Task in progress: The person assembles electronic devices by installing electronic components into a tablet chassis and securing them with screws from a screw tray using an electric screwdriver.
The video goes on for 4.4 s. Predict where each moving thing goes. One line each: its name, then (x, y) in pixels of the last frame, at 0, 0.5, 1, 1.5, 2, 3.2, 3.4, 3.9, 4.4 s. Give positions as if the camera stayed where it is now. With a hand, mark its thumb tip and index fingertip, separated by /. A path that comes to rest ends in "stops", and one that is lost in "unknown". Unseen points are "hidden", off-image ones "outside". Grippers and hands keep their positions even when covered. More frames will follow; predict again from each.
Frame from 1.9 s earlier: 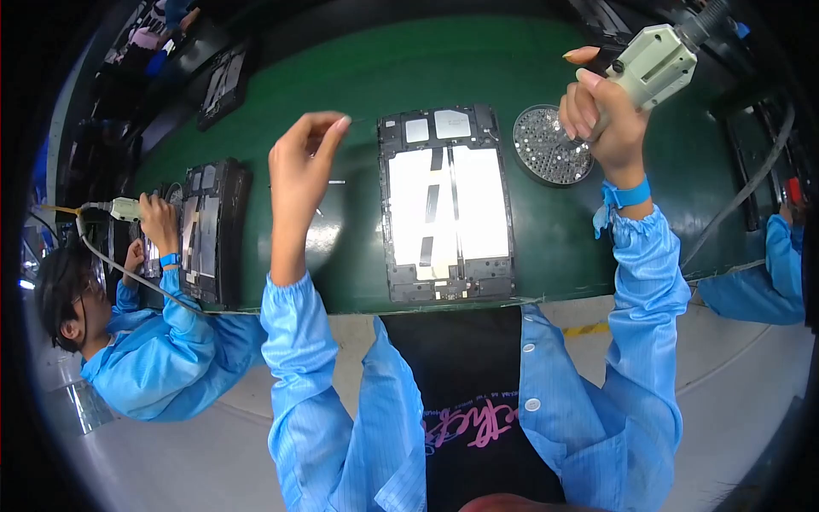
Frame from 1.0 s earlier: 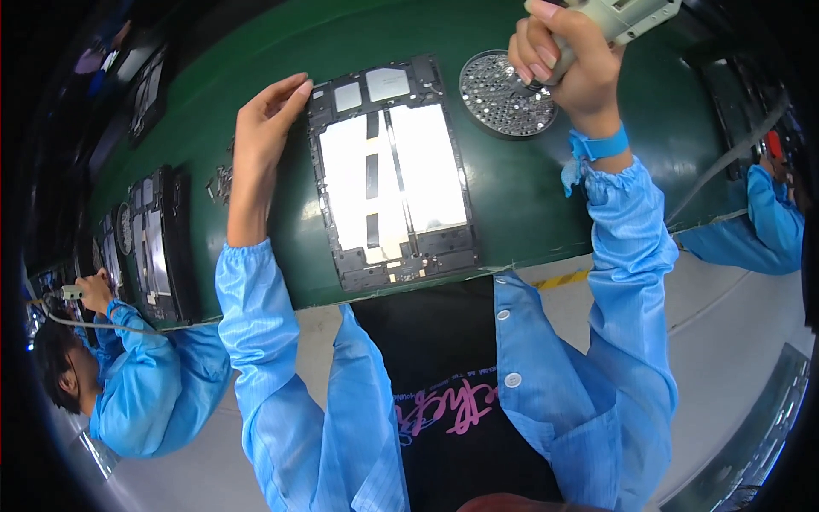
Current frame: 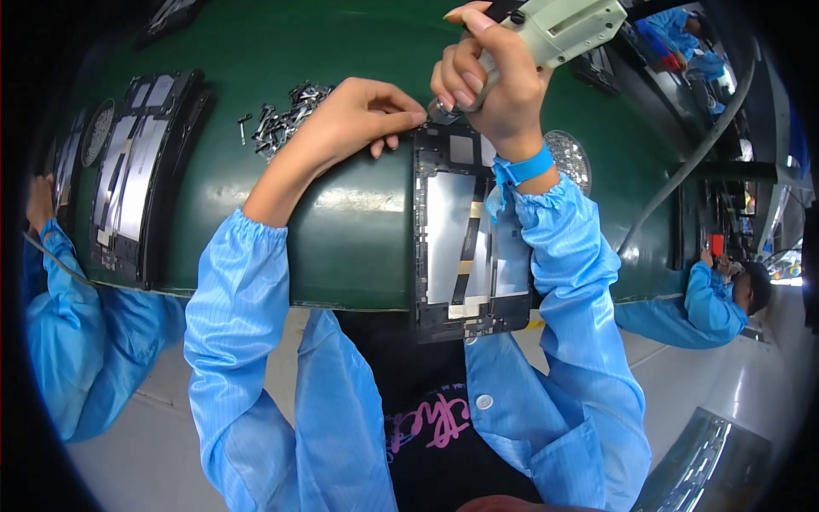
pale green electric screwdriver: (553, 32) (522, 46) (522, 52) (552, 49) (511, 72) (508, 71) (508, 70) (507, 70) (473, 76)
left hand: (423, 120)/(422, 122) (420, 119)/(422, 119) (421, 120)/(423, 120) (413, 98)/(414, 97) (431, 137)/(430, 116) (427, 129)/(421, 120) (426, 132)/(420, 120) (419, 118)/(420, 103) (419, 115)/(416, 115)
right hand: (476, 18)/(453, 21) (460, 23)/(436, 26) (457, 24)/(436, 27) (490, 12)/(460, 16) (506, 2)/(479, 3) (492, 5)/(468, 4) (488, 9)/(466, 5) (485, 9)/(462, 7) (453, 24)/(436, 20)

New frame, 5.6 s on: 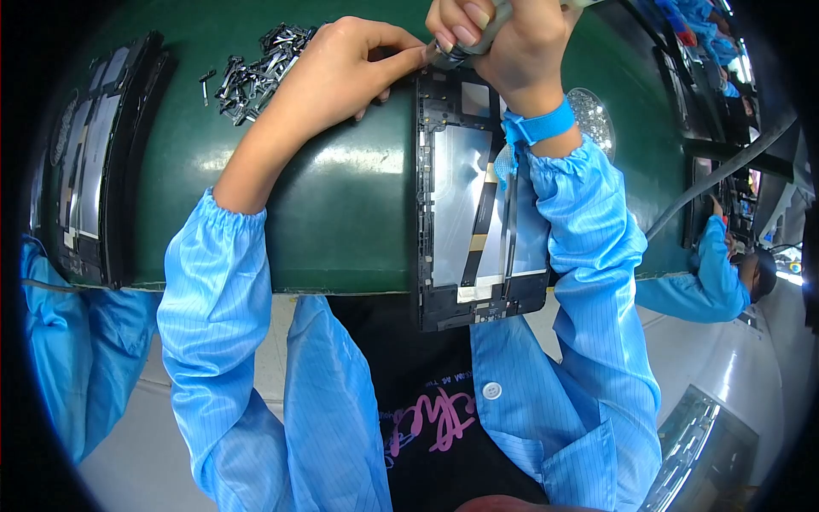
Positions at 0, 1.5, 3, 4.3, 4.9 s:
pale green electric screwdriver: (499, 15) outside (688, 121) (699, 139) (694, 129)
black tablet chassis with silver panel: (481, 202) outside stops
black tablet chassis with silver panel: hidden hidden outside (485, 154) (485, 154)
small metal component: hidden hidden hidden (462, 0) outside
left hand: (426, 56)/(419, 58) (380, 44)/(385, 38) outside (373, 131)/(337, 156) outside
right hand: outside outside (664, 96)/(659, 87) (669, 111)/(662, 100) (657, 107)/(648, 102)

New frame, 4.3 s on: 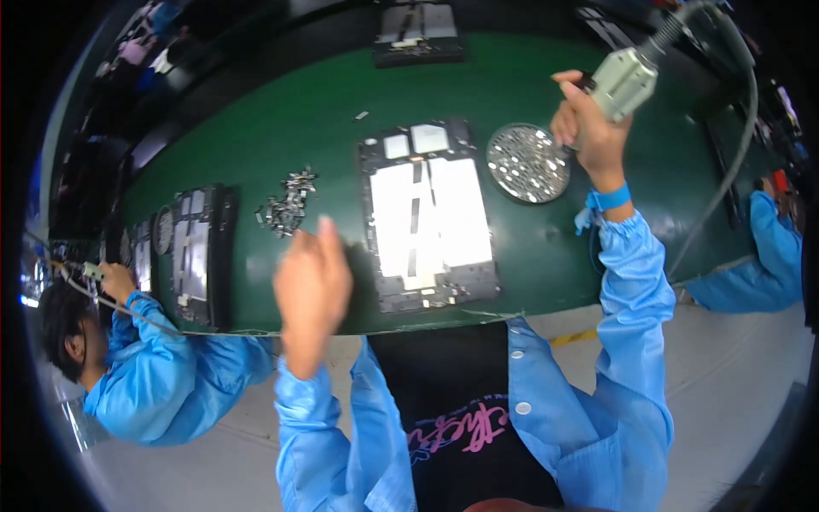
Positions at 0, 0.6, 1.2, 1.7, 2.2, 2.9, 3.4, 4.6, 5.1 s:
pale green electric screwdriver: (619, 87) (582, 85) (585, 81) (586, 82) (582, 81) (572, 81) (568, 79) (386, 24) (329, 54)
small metal component: (361, 115) (349, 107) (315, 129) (307, 125) (316, 119) (333, 127) (353, 127) (369, 145) (367, 143)
left hand: (335, 230)/(330, 248) (348, 111)/(343, 105) (325, 135)/(329, 119) (306, 128)/(308, 114) (309, 127)/(313, 120) (323, 135)/(326, 127) (340, 130)/(345, 130) (358, 149)/(370, 143) (355, 150)/(367, 144)
right hand: (568, 85)/(558, 79) (521, 98)/(514, 100) (529, 84)/(515, 81) (530, 88)/(515, 87) (527, 87)/(516, 90) (516, 90)/(496, 84) (510, 88)/(491, 80) (330, 63)/(330, 80) (294, 89)/(298, 97)

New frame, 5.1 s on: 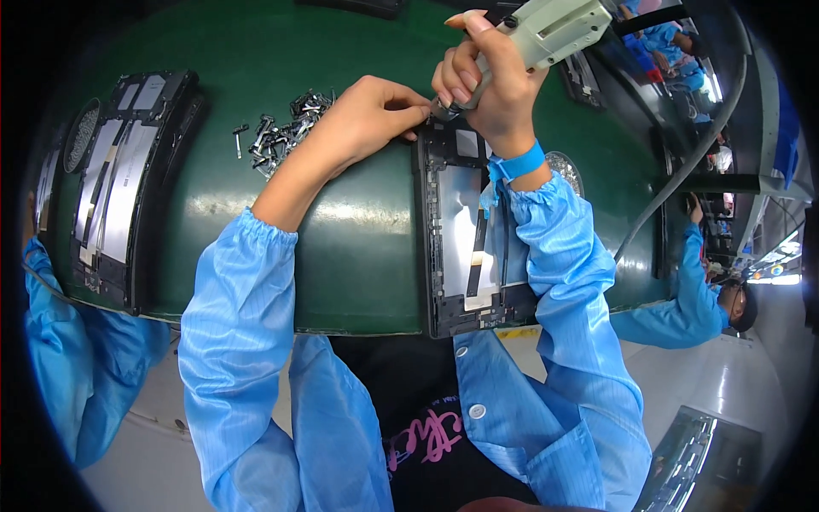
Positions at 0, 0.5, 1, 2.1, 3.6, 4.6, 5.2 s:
pale green electric screwdriver: (550, 31) (549, 36) (536, 47) (585, 38) (652, 175) (660, 180) (658, 180)
black tablet chassis with silver panel: (476, 225) (473, 225) (474, 230) (511, 204) outside stops
black tablet chassis with silver panel: (580, 79) (580, 79) (580, 79) (580, 79) (531, 29) (443, 198) (443, 198)
small metal component: hidden hidden hidden hidden hidden (240, 134) (434, 48)
left hand: (429, 113)/(432, 112) (429, 116)/(431, 115) (431, 115)/(433, 112) (443, 292)/(444, 235) (534, 34)/(523, 29) (235, 129)/(230, 121) (434, 54)/(430, 53)
right hand: (477, 19)/(450, 26) (481, 25)/(459, 29) (469, 26)/(458, 50) (522, 23)/(505, 11) (623, 155)/(618, 144) (628, 163)/(623, 148) (627, 166)/(623, 149)

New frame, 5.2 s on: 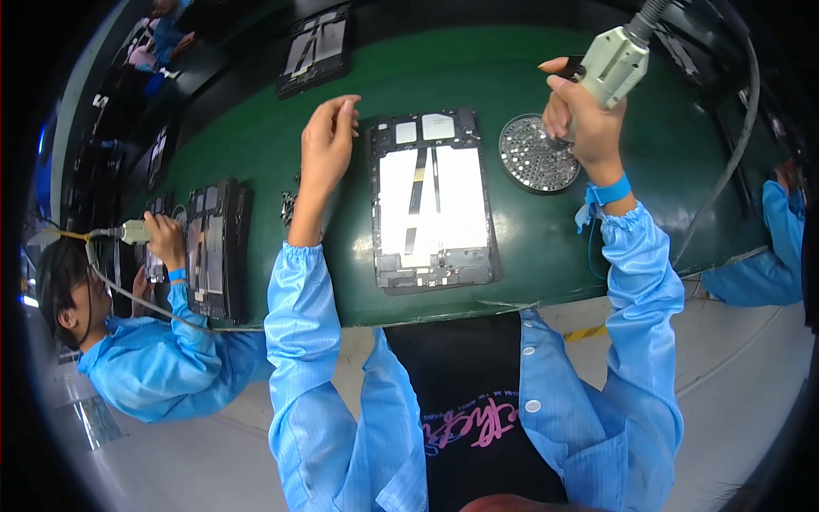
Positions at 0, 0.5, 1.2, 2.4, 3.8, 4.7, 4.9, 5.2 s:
pale green electric screwdriver: (609, 69) (609, 65) (607, 68) (573, 53) (460, 0) (389, 37) stops
small metal component: (356, 100) (369, 111) (386, 120) (392, 139) (404, 140) (401, 138) hidden hidden
left hand: (353, 105)/(360, 102) (365, 115)/(365, 111) (381, 125)/(379, 124) (384, 139)/(385, 140) (391, 140)/(394, 140) stops
right hand: (556, 79)/(545, 66) (554, 80)/(542, 68) (554, 78)/(539, 66) (532, 70)/(515, 67) (430, 25)/(411, 42) (359, 66)/(354, 77) stops

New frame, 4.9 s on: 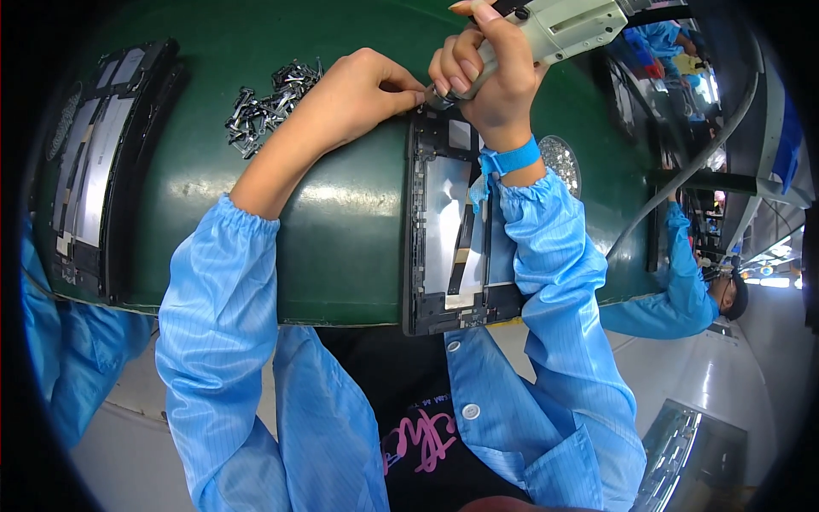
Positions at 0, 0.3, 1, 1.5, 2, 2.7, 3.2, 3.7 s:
pale green electric screwdriver: (566, 27) (564, 26) (543, 40) (516, 34) outside (679, 173) (672, 180) (658, 183)
black tablet chassis with silver panel: (463, 220) (463, 220) (461, 223) (466, 226) (501, 241) outside (585, 29) (585, 29)
left hand: (418, 102)/(419, 93) (418, 102)/(418, 91) (416, 101)/(416, 91) (408, 98)/(402, 92) (419, 317)/(434, 273) (428, 9)/outside (533, 167)/(554, 145) (536, 195)/(546, 169)
right hand: (487, 10)/(459, 11) (486, 10)/(459, 11) (464, 5)/(456, 24) outside/(447, 15) (493, 2)/(471, 2) (662, 150)/(656, 138) (654, 158)/(647, 144) (653, 159)/(650, 148)

